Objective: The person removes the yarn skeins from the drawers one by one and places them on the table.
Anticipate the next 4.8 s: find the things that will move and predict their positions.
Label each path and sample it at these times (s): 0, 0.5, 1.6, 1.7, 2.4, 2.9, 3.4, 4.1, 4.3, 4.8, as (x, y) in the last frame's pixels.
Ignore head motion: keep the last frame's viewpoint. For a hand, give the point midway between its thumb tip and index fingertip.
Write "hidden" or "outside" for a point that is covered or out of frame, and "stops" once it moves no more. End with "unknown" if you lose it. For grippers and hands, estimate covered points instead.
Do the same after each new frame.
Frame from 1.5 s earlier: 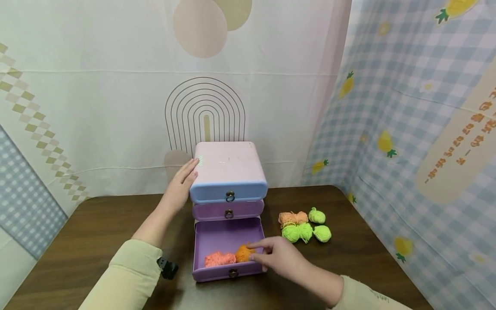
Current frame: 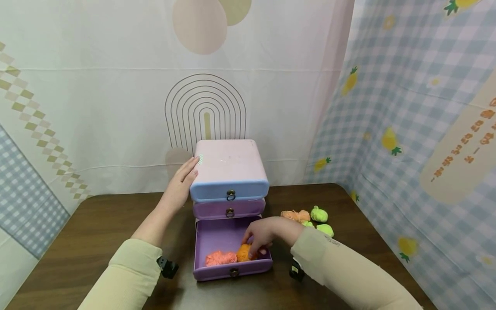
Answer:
orange yarn ball: (245, 253) (244, 252) (243, 248) (243, 245) (275, 230) (298, 245) (299, 250) stops
right hand: (247, 252) (247, 253) (245, 247) (246, 244) (277, 229) (300, 241) (301, 249) (304, 238) (299, 237) (263, 235)

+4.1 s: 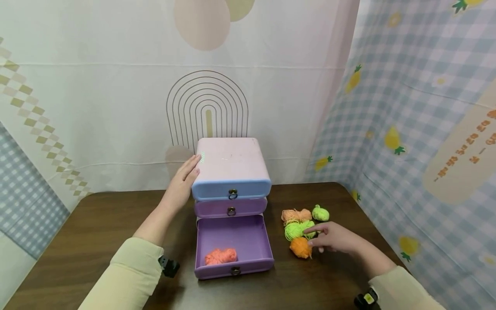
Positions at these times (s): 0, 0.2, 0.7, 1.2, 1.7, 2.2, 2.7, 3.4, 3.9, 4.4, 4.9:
coral pink yarn skein: (222, 257) (222, 257) (222, 257) (222, 257) (222, 257) (221, 257) (223, 256) (232, 243) (266, 232) (315, 236) (326, 244)
right hand: (306, 237) (300, 236) (265, 234) (234, 242) (229, 252) (230, 256) (233, 254) (241, 240) (275, 230) (321, 236) (335, 244)

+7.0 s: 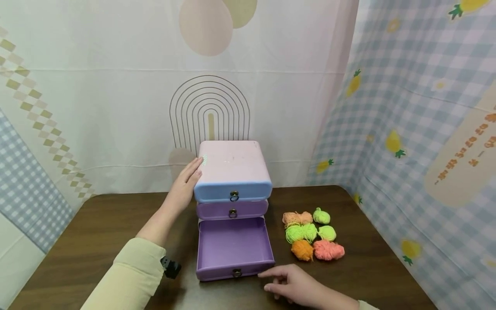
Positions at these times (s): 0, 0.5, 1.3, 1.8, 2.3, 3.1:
right hand: (263, 282) (247, 283) (242, 282) (239, 278) (238, 274) unknown

